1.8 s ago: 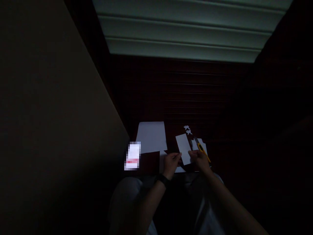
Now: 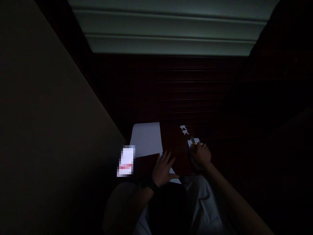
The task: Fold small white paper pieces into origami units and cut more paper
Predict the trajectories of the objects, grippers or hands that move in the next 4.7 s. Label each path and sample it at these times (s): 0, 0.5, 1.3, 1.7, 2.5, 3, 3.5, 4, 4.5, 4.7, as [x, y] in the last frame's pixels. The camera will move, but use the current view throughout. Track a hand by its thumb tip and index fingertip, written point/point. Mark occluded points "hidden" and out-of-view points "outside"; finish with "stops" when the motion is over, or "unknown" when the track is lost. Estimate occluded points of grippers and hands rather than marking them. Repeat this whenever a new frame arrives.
yellow utility knife: [195, 144] [192, 143] [193, 144] [203, 142] [195, 145] [194, 144] [196, 152] stops
white paper square with diagonal fold: [169, 172] [169, 172] [169, 172] [169, 172] [169, 172] [169, 172] [154, 166] [151, 169] [157, 137] [155, 133]
narrow white paper strip: [191, 146] [190, 145] [189, 145] [195, 147] [191, 147] [190, 146] [196, 154] stops
left hand: [179, 176]/[176, 158] [172, 167]/[170, 155] [193, 156]/[193, 154] [199, 159]/[198, 154] [191, 159]/[190, 154] [188, 158]/[189, 152] [168, 183]/[165, 169] [156, 178]/[147, 161] [155, 137]/[157, 138] [153, 135]/[155, 136]
right hand: [193, 148]/[198, 146] [192, 145]/[191, 141] [196, 149]/[198, 144] [203, 143]/[205, 141] [200, 148]/[199, 147] [195, 149]/[198, 147] unknown

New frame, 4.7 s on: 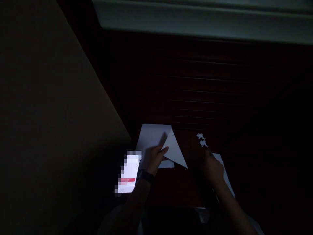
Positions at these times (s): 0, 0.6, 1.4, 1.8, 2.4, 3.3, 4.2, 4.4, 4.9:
white paper square with diagonal fold: [174, 149] [182, 152] [179, 147] [179, 145] [181, 146] [182, 153] [187, 153] [187, 152] [184, 153]
left hand: [169, 147]/[170, 148] [175, 146]/[178, 150] [174, 142]/[178, 143] [173, 143]/[176, 143] [177, 146]/[177, 141] [181, 152]/[182, 147] [168, 144]/[172, 145] [168, 147]/[173, 147] [168, 148]/[173, 147]
right hand: [200, 157]/[202, 154] [201, 157]/[203, 152] [182, 157]/[185, 150] [184, 152]/[186, 148] [184, 152]/[187, 148] [181, 157]/[188, 141] [202, 148]/[198, 146] [202, 148]/[199, 146] [203, 155]/[197, 148]

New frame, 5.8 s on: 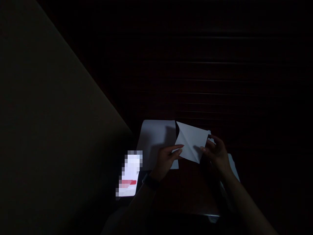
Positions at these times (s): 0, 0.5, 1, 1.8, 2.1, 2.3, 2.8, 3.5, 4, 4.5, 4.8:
white paper square with diagonal fold: [192, 142] [190, 152] [192, 156] [189, 149] [184, 151] [191, 162] [192, 168] [195, 173] [195, 176] stops
left hand: [182, 151]/[183, 146] [179, 149]/[178, 144] [182, 157]/[185, 155] [169, 141]/[173, 139] [172, 144]/[172, 145] [180, 150]/[179, 151] [184, 152]/[183, 146] [190, 157]/[188, 152] stops
right hand: [205, 148]/[212, 135] [200, 153]/[199, 149] [202, 156]/[199, 153] [205, 152]/[200, 151] [203, 158]/[198, 152] [202, 153]/[198, 144] [191, 158]/[191, 149] [195, 153]/[195, 152] [195, 153]/[197, 156] stops

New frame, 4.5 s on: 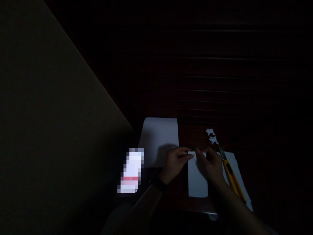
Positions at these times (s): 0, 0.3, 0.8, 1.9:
right hand: [198, 151]/[200, 156] [198, 151]/[200, 155] [198, 151]/[200, 155] [198, 152]/[197, 149]

